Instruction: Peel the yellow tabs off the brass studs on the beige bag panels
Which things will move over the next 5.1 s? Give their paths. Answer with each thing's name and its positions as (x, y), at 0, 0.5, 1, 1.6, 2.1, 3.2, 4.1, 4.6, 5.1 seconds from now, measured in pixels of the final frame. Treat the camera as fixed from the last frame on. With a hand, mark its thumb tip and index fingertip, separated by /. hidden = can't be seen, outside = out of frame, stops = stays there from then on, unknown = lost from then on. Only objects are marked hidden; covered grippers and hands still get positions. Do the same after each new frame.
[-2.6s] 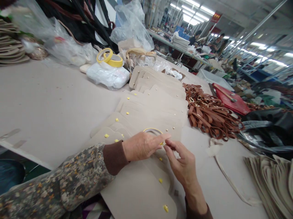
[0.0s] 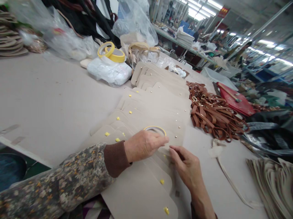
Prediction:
small yellow tape tab: hidden hidden hidden hidden hidden hidden (175, 152) (169, 158) (170, 159)
left hand: (162, 145)/(166, 143) (164, 146)/(164, 147) (165, 141)/(164, 143) (160, 142)/(158, 144) (158, 141)/(158, 143) (165, 144)/(163, 147) (160, 143)/(160, 144) (160, 147)/(159, 149) (159, 147)/(159, 148)
right hand: (171, 152)/(167, 152) (170, 150)/(165, 148) (172, 138)/(172, 141) (168, 137)/(168, 138) (168, 137)/(166, 139) (172, 148)/(168, 147) (176, 151)/(175, 155) (171, 159)/(170, 162) (174, 162)/(172, 164)

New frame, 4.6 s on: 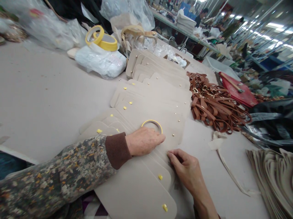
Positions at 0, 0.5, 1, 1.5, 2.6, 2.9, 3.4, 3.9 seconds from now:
thin yellow tape roll: (152, 129) (151, 129) (155, 128) (162, 131) (157, 125) (156, 125) (155, 118) (163, 126)
left hand: (158, 142)/(157, 143) (157, 142)/(157, 143) (161, 142)/(163, 143) (173, 147)/(178, 138) (164, 137)/(162, 139) (163, 137)/(162, 138) (162, 127)/(162, 128) (171, 139)/(178, 135)
right hand: (170, 154)/(168, 157) (172, 156)/(170, 158) (168, 154)/(166, 157) (176, 147)/(172, 145) (173, 140)/(171, 143) (172, 139)/(172, 140) (172, 139)/(170, 141) (180, 142)/(178, 137)

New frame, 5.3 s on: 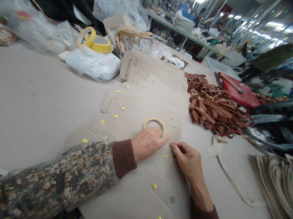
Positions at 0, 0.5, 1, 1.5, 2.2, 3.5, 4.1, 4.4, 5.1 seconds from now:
thin yellow tape roll: (154, 128) (154, 130) (158, 128) (161, 133) (157, 129) (152, 129) (158, 129) (156, 129) (153, 125)
left hand: (162, 141)/(160, 143) (160, 141)/(161, 143) (165, 140)/(165, 141) (174, 151)/(175, 141) (166, 142)/(164, 144) (159, 139)/(160, 141) (170, 145)/(173, 136) (166, 140)/(163, 141) (161, 137)/(159, 138)
right hand: (173, 145)/(172, 148) (175, 147)/(175, 148) (169, 150)/(168, 155) (176, 149)/(172, 144) (177, 138)/(176, 140) (172, 139)/(170, 141) (172, 143)/(168, 140) (172, 143)/(169, 142) (169, 138)/(167, 140)

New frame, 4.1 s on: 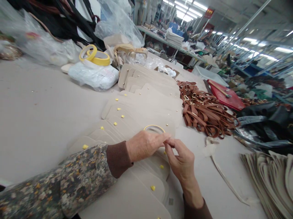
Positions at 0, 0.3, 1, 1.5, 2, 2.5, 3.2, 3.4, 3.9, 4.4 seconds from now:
thin yellow tape roll: (154, 133) (153, 133) (150, 129) (150, 129) (149, 131) (155, 131) (157, 124) (156, 123) (152, 128) (152, 129)
small yellow tape tab: hidden hidden (163, 140) (164, 140) hidden hidden (163, 148) stops
left hand: (166, 146)/(169, 138) (162, 142)/(160, 143) (158, 141)/(156, 142) (157, 140)/(156, 140) (157, 140)/(156, 142) (166, 144)/(171, 133) (168, 132)/(166, 134) (165, 132)/(163, 134) (160, 140)/(158, 142) (159, 140)/(157, 142)
right hand: (168, 145)/(164, 143) (167, 145)/(165, 144) (165, 141)/(163, 144) (167, 142)/(166, 144) (164, 142)/(161, 142) (171, 144)/(168, 138) (170, 133)/(170, 134) (173, 131)/(173, 134) (167, 130)/(166, 133) (167, 132)/(167, 134)

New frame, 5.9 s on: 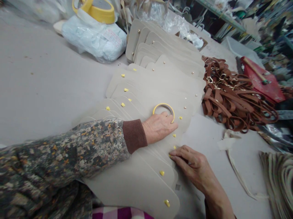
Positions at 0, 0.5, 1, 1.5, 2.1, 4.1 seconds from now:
thin yellow tape roll: (164, 114) (164, 114) (164, 113) (164, 113) (163, 113) (170, 109)
left hand: (171, 126)/(169, 128) (171, 125)/(169, 127) (171, 125)/(170, 127) (170, 124)/(169, 127) (168, 124)/(169, 126) (176, 122)/(176, 128)
right hand: (175, 157)/(171, 157) (170, 176)/(164, 176) (166, 173)/(159, 174) (191, 152)/(188, 147) (181, 151)/(174, 149) unknown

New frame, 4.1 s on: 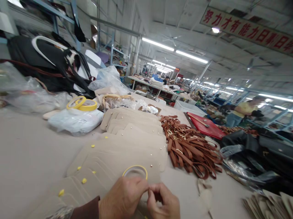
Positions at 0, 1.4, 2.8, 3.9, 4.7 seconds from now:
thin yellow tape roll: (135, 174) (132, 176) (135, 177) (135, 171) (127, 157)
left hand: (141, 191)/(143, 199) (139, 191)/(139, 194) (144, 188)/(145, 189) (143, 186)/(142, 189) (135, 164)/(137, 164)

